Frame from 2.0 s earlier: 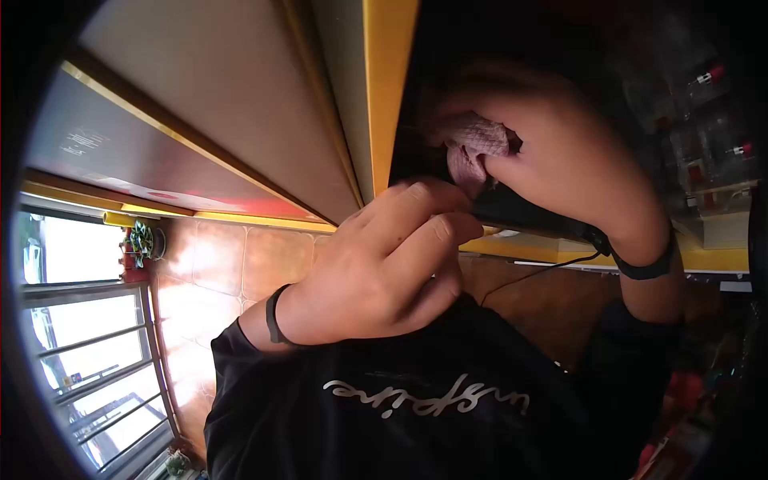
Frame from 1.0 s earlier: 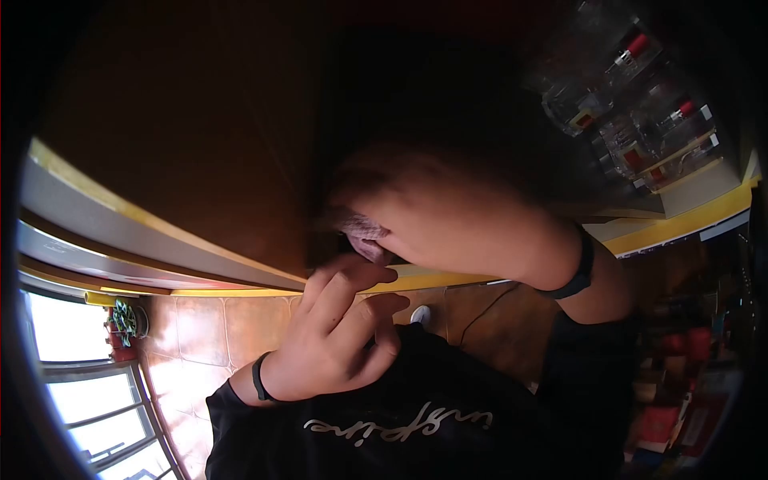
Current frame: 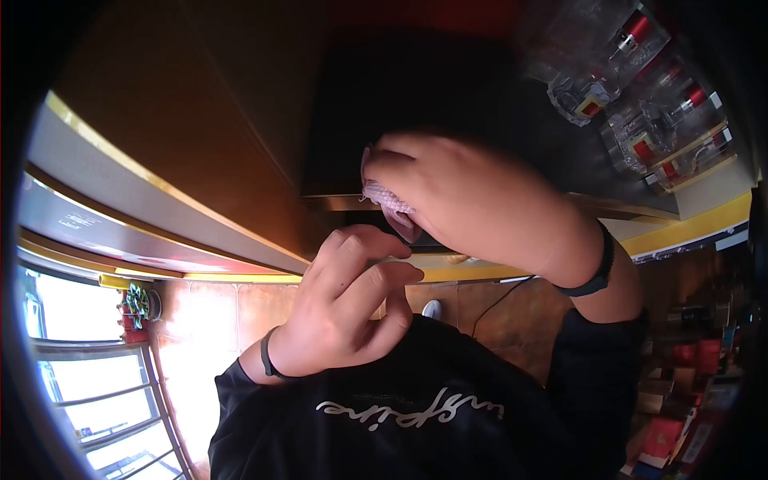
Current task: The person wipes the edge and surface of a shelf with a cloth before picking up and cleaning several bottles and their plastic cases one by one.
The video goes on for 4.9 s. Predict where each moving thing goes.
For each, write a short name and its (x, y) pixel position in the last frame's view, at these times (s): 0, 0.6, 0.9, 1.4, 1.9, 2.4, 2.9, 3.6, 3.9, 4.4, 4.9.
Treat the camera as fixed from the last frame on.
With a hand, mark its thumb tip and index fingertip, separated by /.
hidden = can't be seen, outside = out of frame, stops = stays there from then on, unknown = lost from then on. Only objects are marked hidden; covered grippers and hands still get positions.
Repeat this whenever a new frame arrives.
pink cloth: (389, 202) (344, 210) (390, 206) (364, 207) (379, 202) (412, 204) (422, 198) (468, 196) (465, 197) (485, 193) (498, 193)
left hand: (387, 288)/(408, 272) (387, 294)/(410, 282) (377, 298)/(397, 286) (372, 302)/(390, 288) (362, 291)/(385, 269) (362, 257)/(373, 190) (365, 255)/(372, 191) (376, 246)/(408, 190) (384, 238)/(419, 189) (404, 237)/(423, 189) (416, 231)/(433, 183)
right hand: (410, 206)/(391, 191) (352, 210)/(327, 194) (398, 208)/(370, 186) (366, 199)/(338, 179) (386, 195)/(367, 186) (422, 198)/(398, 183) (440, 187)/(406, 170) (470, 193)/(454, 182) (479, 194)/(457, 170) (493, 194)/(496, 196) (510, 198)/(523, 210)

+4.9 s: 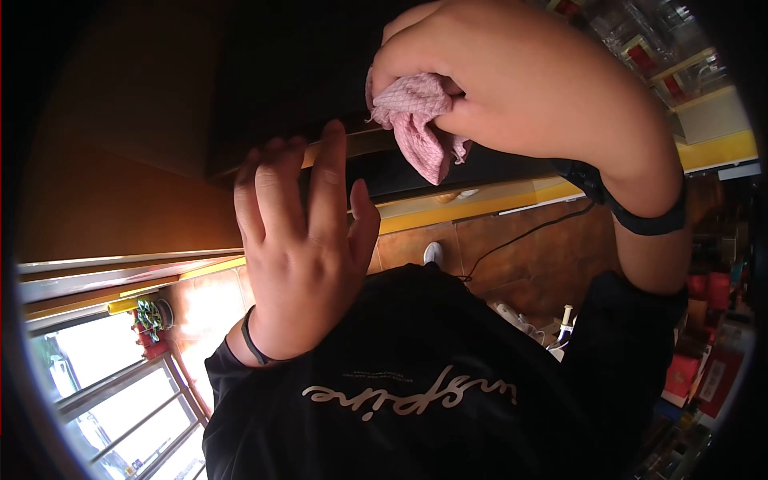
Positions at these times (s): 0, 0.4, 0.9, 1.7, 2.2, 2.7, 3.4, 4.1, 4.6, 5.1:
pink cloth: (414, 114) (414, 108) (422, 109) (473, 105) (503, 107) (506, 115) (515, 116) (533, 98) (550, 120) (543, 133)
left hand: (339, 188)/(337, 123) (340, 180)/(339, 124) (331, 182)/(334, 133) (337, 187)/(334, 131) (333, 186)/(335, 132) (331, 182)/(339, 127) (472, 169)/(484, 117) (473, 174)/(483, 115) (477, 169)/(484, 115) (486, 176)/(498, 115)
right hand: (434, 118)/(463, 132) (436, 105)/(454, 126) (443, 101)/(437, 95) (477, 102)/(450, 88) (513, 101)/(485, 86) (506, 115)/(492, 89) (546, 130)/(538, 116) (554, 134)/(542, 104) (564, 136)/(547, 115) (559, 133)/(533, 111)

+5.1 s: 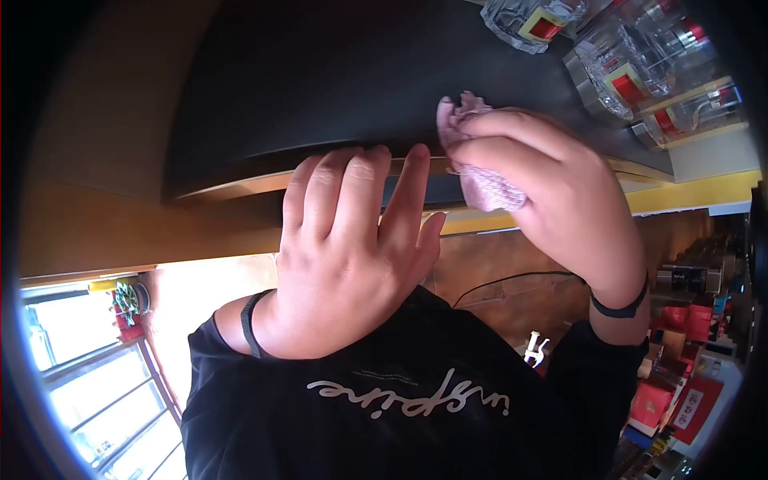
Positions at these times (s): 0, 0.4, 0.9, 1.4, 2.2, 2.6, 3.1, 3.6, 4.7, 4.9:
pink cloth: (479, 174) (483, 171) (522, 170) (532, 167) (563, 168) (543, 169) (542, 165) (560, 158) (587, 175) (590, 176)
left hand: (409, 218)/(421, 153) (406, 219)/(420, 153) (403, 209)/(418, 151) (412, 211)/(420, 154) (413, 206)/(421, 154) (413, 206)/(422, 153) (414, 204)/(423, 151) (422, 202)/(426, 151) (484, 209)/(521, 168) (512, 221)/(550, 172)
right hand: (503, 173)/(466, 149) (503, 180)/(472, 153) (523, 184)/(522, 155) (530, 190)/(536, 157) (560, 189)/(570, 149) (548, 193)/(556, 146) (546, 181)/(550, 153) (567, 175)/(572, 161) (595, 188)/(597, 162) (595, 189)/(599, 158)

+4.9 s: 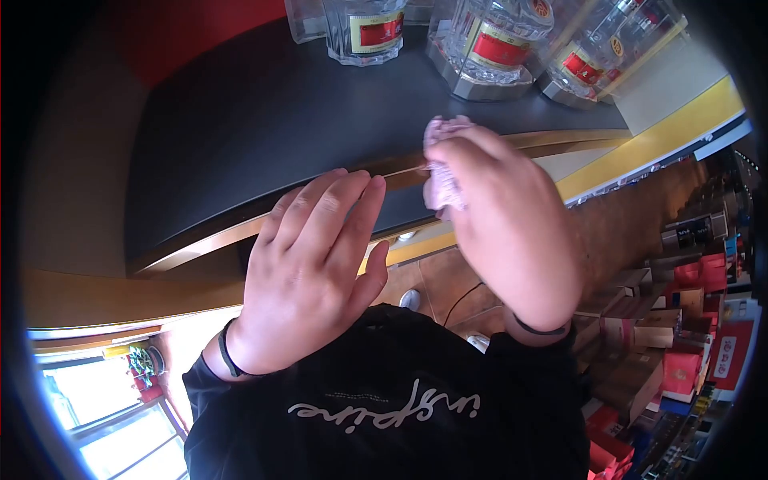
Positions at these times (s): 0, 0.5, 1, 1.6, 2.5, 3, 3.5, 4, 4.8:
pink cloth: (442, 170) (447, 159) (519, 149) (538, 153) (522, 156) (519, 156) (557, 144) (566, 145) (574, 155)
left hand: (361, 246)/(376, 187) (367, 241)/(382, 179) (367, 241)/(384, 180) (393, 239)/(382, 184) (396, 235)/(389, 183) (392, 237)/(385, 183) (391, 239)/(387, 182) (393, 232)/(381, 179) (426, 225)/(437, 170)
right hand: (456, 183)/(447, 146) (467, 175)/(456, 148) (513, 165)/(522, 132) (530, 170)/(540, 141) (517, 173)/(526, 147) (513, 170)/(519, 141) (544, 156)/(554, 135) (554, 155)/(561, 133) (568, 161)/(571, 138)

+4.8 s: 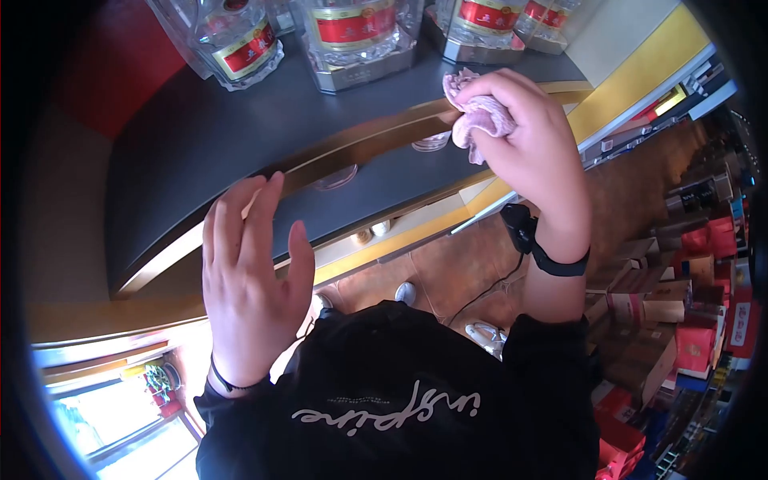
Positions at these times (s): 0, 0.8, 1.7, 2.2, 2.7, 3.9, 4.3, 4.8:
pink cloth: (479, 118) (474, 113) (482, 109) (483, 119) (476, 118) (462, 122) (476, 125) (496, 120)
left hand: (288, 232)/(273, 178) (355, 199)/(358, 142) (345, 183)/(351, 140) (354, 185)/(357, 138) (354, 190)/(357, 136) (352, 192)/(343, 140) stops
right hand: (473, 126)/(467, 97) (467, 126)/(473, 99) (479, 128)/(470, 82) (481, 129)/(466, 92) (473, 129)/(459, 86) (462, 121)/(434, 79) (482, 124)/(452, 85) (495, 120)/(472, 86)

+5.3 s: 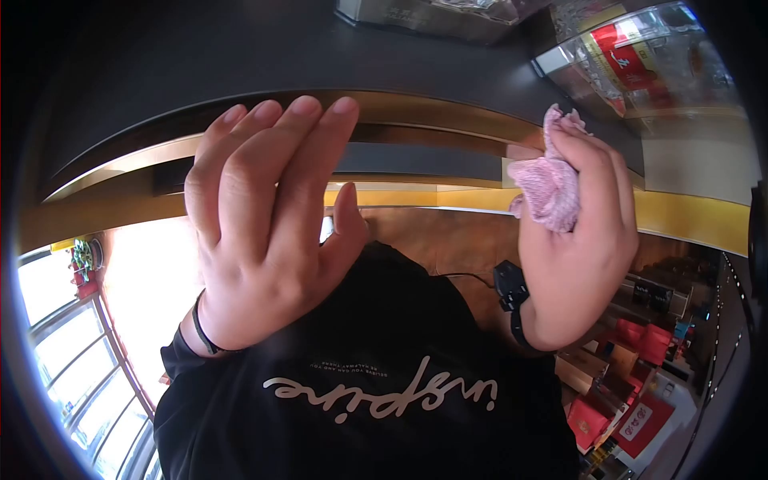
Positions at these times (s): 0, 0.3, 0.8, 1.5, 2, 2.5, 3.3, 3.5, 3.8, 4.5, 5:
pink cloth: (548, 180) (563, 185) (571, 187) (587, 188) (584, 188) (559, 178) (569, 181) (569, 184) (569, 181) (556, 179) (563, 181)
left hand: (319, 186)/(333, 113) (319, 187)/(332, 113) (316, 184)/(328, 111) (301, 182)/(326, 114) (296, 132)/(337, 108) (329, 135)/(370, 114) (314, 138)/(378, 110) (305, 148)/(370, 116) (301, 155)/(365, 117) (310, 150)/(372, 114) (325, 149)/(379, 121)
right hand: (549, 181)/(555, 130) (553, 172)/(570, 137) (557, 181)/(578, 144) (570, 186)/(593, 148) (593, 192)/(593, 145) (564, 185)/(569, 142) (564, 178)/(577, 139) (570, 184)/(582, 147) (565, 181)/(575, 142) (551, 177)/(564, 134) (557, 179)/(574, 138)

